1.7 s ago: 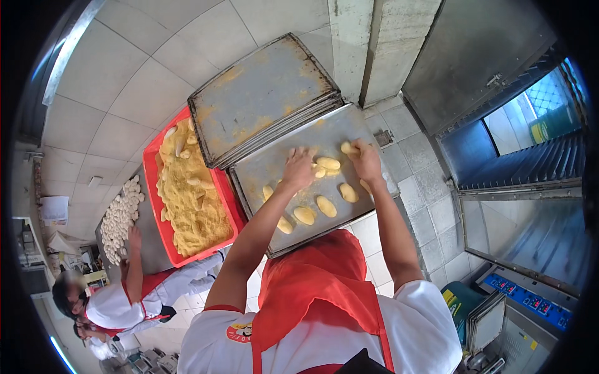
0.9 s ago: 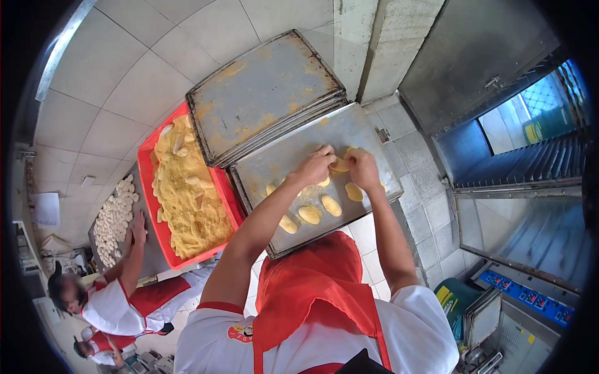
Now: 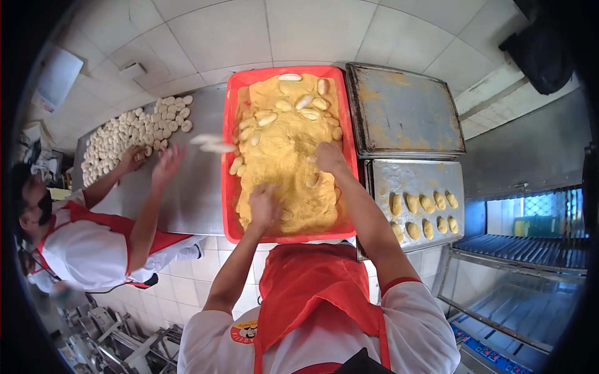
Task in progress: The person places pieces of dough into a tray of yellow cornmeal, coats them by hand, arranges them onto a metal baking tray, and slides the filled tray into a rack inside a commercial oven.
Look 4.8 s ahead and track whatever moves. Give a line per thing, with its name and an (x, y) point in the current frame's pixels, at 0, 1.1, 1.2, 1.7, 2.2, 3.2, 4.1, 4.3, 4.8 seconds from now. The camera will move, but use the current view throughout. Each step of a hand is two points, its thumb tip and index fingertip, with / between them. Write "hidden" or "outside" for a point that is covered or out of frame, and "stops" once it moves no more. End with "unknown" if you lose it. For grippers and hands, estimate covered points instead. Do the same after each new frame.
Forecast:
shiny metal baking tray: (416, 203) (416, 203) (416, 203) (416, 203) (416, 203) (417, 205) (519, 257) (552, 260) hidden
handful of coated dough pieces: hidden (362, 186) (383, 181) (409, 174) (425, 176) (416, 178) (416, 178) (416, 178) hidden
handful of coated dough pieces: hidden (385, 178) (399, 174) (427, 166) (436, 170) (444, 175) (444, 175) (444, 175) hidden
left hand: (284, 201)/(284, 188) (362, 184)/(363, 172) (381, 177)/(380, 170) (402, 168)/(399, 163) (416, 175)/(416, 170) (398, 268)/(396, 265) (494, 254)/(495, 250) (538, 239)/(538, 236) unknown
right hand: (314, 154)/(319, 151) (383, 180)/(385, 172) (397, 177)/(402, 169) (427, 171)/(430, 167) (439, 171)/(442, 169) (455, 209)/(454, 210) (512, 291)/(513, 287) (543, 289)/(544, 285) unknown

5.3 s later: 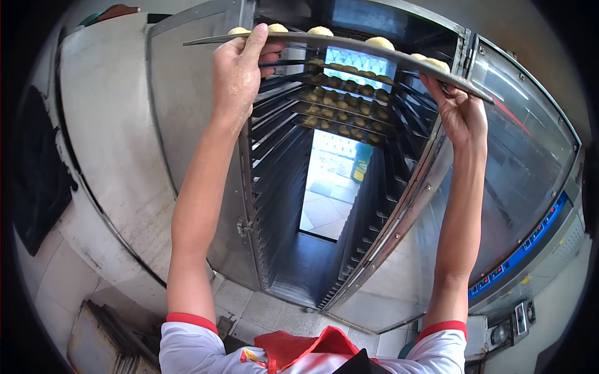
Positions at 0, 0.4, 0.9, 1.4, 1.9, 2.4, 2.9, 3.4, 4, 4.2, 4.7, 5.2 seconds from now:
shiny metal baking tray: (339, 45) (355, 55) (353, 57) hidden hidden hidden hidden hidden hidden hidden hidden hidden
left hand: (265, 25)/(275, 38) (323, 41)/(324, 49) (374, 123)/(369, 125) outside unknown
right hand: (459, 78)/(450, 79) (480, 173)/(459, 167) (473, 312)/(468, 305) outside unknown

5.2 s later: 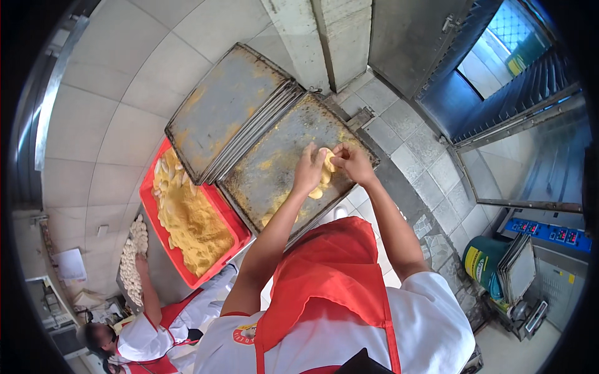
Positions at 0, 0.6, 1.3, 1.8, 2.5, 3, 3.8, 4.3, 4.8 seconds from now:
handful of coated dough pieces: (325, 164) (314, 192) stops
handful of coated dough pieces: hidden hidden hidden hidden hidden hidden hidden (191, 217) (210, 223)
left hand: (321, 151)/(316, 146) (312, 198)/(311, 187) (211, 256)/(206, 247) (182, 206)/(172, 212) (167, 203)/(167, 207) (158, 194)/(159, 193) (205, 245)/(196, 236) (189, 230)/(186, 227) (189, 231)/(186, 226)
right hand: (332, 162)/(334, 157) (345, 161)/(342, 158) (222, 241)/(212, 233) (202, 177)/(208, 172) (197, 160)/(206, 156) (167, 167)/(175, 160) (212, 233)/(194, 223) (191, 222)/(193, 209) (217, 229)/(210, 221)

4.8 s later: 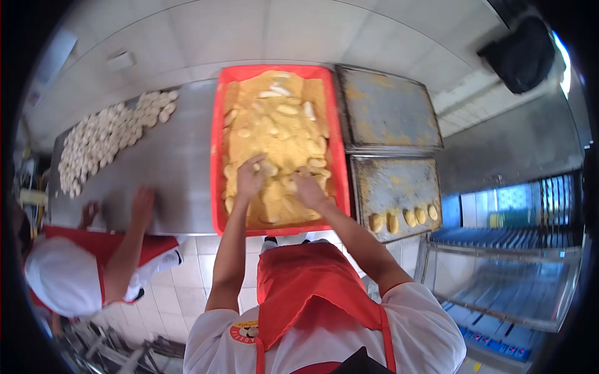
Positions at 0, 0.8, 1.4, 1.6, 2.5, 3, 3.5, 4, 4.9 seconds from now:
handful of coated dough pieces: (263, 168) (363, 188) (402, 190) (381, 201) (376, 199) (376, 199) (376, 199) (376, 199) hidden
handful of coated dough pieces: (294, 180) (391, 189) (419, 189) (423, 189) (428, 191) stops
handful of coated dough pieces: hidden hidden hidden hidden (304, 177) (296, 171) (329, 171) (378, 176) (402, 175)
handful of coated dough pieces: hidden hidden hidden hidden hidden (315, 169) (344, 187) (387, 168) (412, 167)
left hand: (264, 168)/(261, 161) (362, 194)/(365, 187) (397, 186)/(401, 179) (375, 198)/(380, 192) (308, 183)/(306, 174) (303, 176)/(295, 169) (332, 168)/(328, 161) (368, 177)/(373, 172) (396, 175)/(401, 169)
right hand: (293, 191)/(292, 177) (392, 197)/(390, 191) (420, 188)/(420, 184) (424, 188)/(423, 184) (317, 165)/(310, 161) (314, 173)/(315, 168) (344, 193)/(344, 181) (393, 172)/(392, 166) (414, 172)/(418, 166)

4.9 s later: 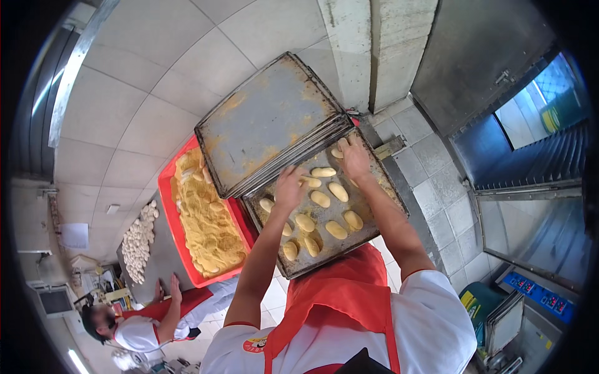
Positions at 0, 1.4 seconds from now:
handful of coated dough pieces: (310, 181) (286, 198)
left hand: (304, 185)/(306, 174) (294, 219)/(292, 210)
right hand: (339, 160)/(340, 149) (390, 177)/(394, 175)

